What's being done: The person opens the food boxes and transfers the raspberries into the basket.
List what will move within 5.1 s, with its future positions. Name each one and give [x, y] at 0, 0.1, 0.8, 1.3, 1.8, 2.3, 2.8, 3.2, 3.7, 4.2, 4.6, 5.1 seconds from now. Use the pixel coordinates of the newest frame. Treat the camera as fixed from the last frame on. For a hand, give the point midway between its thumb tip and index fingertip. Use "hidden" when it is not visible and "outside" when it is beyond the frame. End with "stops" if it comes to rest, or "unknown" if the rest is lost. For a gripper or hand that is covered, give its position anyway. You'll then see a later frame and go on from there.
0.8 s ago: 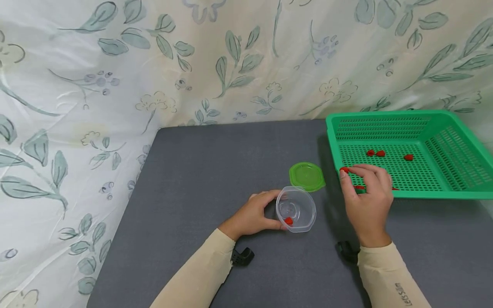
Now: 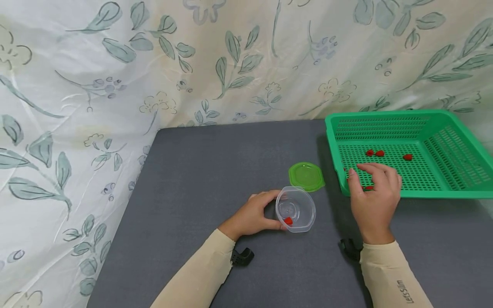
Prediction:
red raspberry: [289, 221] [289, 221] [289, 221] [289, 221] [289, 221] [289, 221] [290, 220] [291, 218] [293, 211] [297, 195] [309, 187] [347, 170]
right hand: [359, 168] [359, 168] [335, 176] [303, 195] [293, 213] [294, 223] [294, 222] [294, 221] [294, 215] [301, 201] [314, 193] [352, 174]

